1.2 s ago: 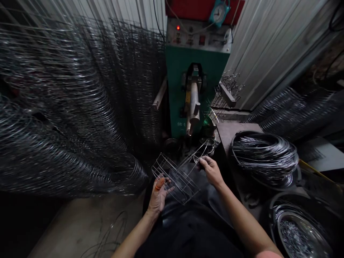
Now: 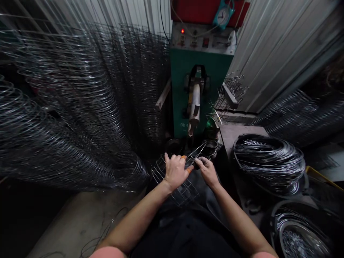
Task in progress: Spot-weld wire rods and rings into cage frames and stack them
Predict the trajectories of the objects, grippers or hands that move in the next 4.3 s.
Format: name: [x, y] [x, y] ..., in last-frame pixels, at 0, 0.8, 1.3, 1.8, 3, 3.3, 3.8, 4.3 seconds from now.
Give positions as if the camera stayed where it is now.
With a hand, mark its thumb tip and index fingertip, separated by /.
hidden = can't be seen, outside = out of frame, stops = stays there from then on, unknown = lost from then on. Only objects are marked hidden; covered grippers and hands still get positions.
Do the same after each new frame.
round wire cage frame with handle: [175, 179] [172, 167] [173, 159] [174, 159] [173, 157] [172, 156] [170, 153] [169, 150]
left hand: [194, 166]/[188, 159] [195, 156]/[192, 153] [193, 145]/[190, 144] [194, 142]/[190, 140] [166, 155]/[163, 153] [165, 154]/[163, 152] [163, 146]/[161, 147] [162, 143]/[161, 144]
right hand: [196, 159]/[195, 164] [197, 150]/[195, 154] [195, 140]/[193, 144] [195, 137]/[193, 141] [198, 137]/[197, 137] [197, 136]/[196, 137] stops

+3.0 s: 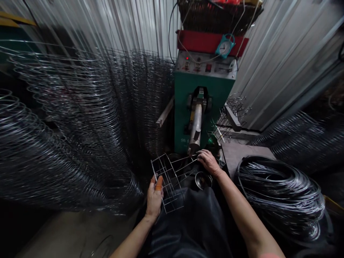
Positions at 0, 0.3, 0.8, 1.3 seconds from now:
round wire cage frame with handle: [169, 182] [168, 181] [167, 176] [165, 173]
left hand: [162, 179]/[158, 175] [160, 178]/[159, 174] [158, 169]/[157, 168] [158, 165]/[158, 165]

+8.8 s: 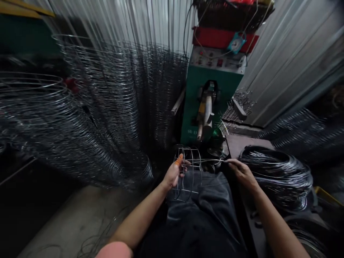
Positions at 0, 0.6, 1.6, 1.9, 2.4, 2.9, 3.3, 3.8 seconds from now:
round wire cage frame: [188, 171] [190, 174] [183, 176] [185, 176] [184, 174] [190, 157] [193, 153] [194, 152]
thin curved wire rods: [210, 160] [202, 172] [197, 175] [196, 180] [202, 170] [211, 148] [210, 145] [211, 144]
left hand: [183, 155]/[189, 164] [192, 166]/[191, 172] [183, 172]/[182, 172] [186, 175]/[184, 177] [185, 174]/[184, 175] [193, 148]/[189, 149] [194, 144]/[191, 146] [196, 143]/[192, 145]
right hand: [229, 164]/[225, 163] [209, 173]/[206, 175] [208, 177]/[206, 175] [201, 183]/[203, 187] [210, 173]/[208, 175] [217, 148]/[216, 150] [215, 145]/[213, 147] [216, 143]/[215, 145]

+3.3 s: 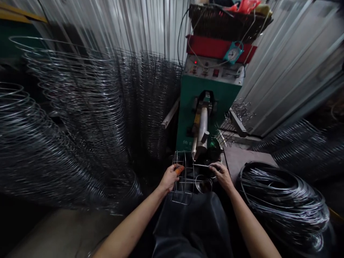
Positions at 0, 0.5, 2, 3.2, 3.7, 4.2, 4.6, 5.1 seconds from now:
round wire cage frame: [184, 177] [185, 176] [183, 171] [184, 170] [186, 168] [185, 167] [171, 186] [162, 222]
thin curved wire rods: [205, 166] [206, 164] [211, 168] [207, 165] [206, 161] [206, 161] [205, 195] [205, 189]
left hand: [186, 168]/[182, 168] [187, 166]/[184, 166] [186, 162]/[183, 164] [186, 160]/[183, 162] [187, 157]/[183, 158] [187, 157]/[183, 157] [168, 183]/[168, 181] [150, 198]/[150, 199]
right hand: [210, 167]/[209, 168] [211, 164]/[211, 165] [217, 178]/[215, 179] [205, 164]/[205, 165] [205, 160]/[205, 162] [204, 161]/[205, 163] [232, 184]/[232, 175] [227, 220]/[226, 201]

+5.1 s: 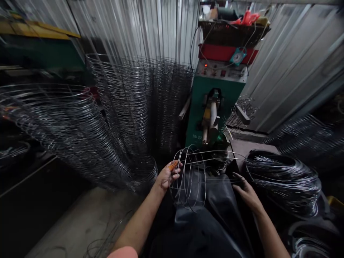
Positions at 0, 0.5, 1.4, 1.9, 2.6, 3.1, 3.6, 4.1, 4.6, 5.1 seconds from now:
round wire cage frame: [188, 177] [195, 186] [205, 179] [205, 165] [200, 161] [201, 157] [203, 156] [202, 155] [201, 152] [199, 151]
thin curved wire rods: [218, 156] [222, 152] [236, 151] [231, 151] [224, 150] [222, 145] [220, 141] [219, 140] [221, 137] [218, 137]
left hand: [179, 162]/[178, 163] [182, 166]/[186, 168] [186, 172]/[195, 178] [206, 172]/[196, 161] [204, 164]/[196, 158] [203, 156]/[195, 151] [204, 151]/[197, 149] [203, 149]/[197, 148] [203, 149]/[196, 148] [200, 149]/[194, 146]
right hand: [234, 184]/[233, 173] [220, 197]/[216, 189] [225, 188]/[219, 187] [216, 165]/[212, 167] [225, 157]/[222, 153] [216, 146]/[218, 146] [214, 142]/[216, 143] [213, 140]/[215, 141] [215, 140]/[214, 140] [212, 138]/[213, 139]

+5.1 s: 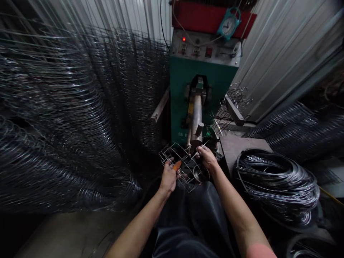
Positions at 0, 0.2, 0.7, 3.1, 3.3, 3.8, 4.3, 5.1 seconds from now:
round wire cage frame: [180, 167] [179, 166] [179, 165] [186, 253] [185, 254] [187, 253] [188, 250] [187, 244]
thin curved wire rods: [205, 145] [204, 144] [203, 143] [194, 161] [192, 160] [191, 159] [190, 156] [190, 155]
left hand: [180, 165]/[173, 159] [180, 164]/[173, 158] [179, 159]/[172, 156] [180, 166]/[182, 156] [178, 167]/[181, 158] [179, 166]/[184, 158] [180, 161]/[185, 158] [182, 157]/[185, 155]
right hand: [197, 146]/[198, 146] [196, 146]/[198, 145] [195, 143]/[197, 144] [207, 169]/[203, 165] [204, 168]/[201, 162] [206, 168]/[197, 156] [204, 164]/[195, 155] [201, 160]/[194, 154]

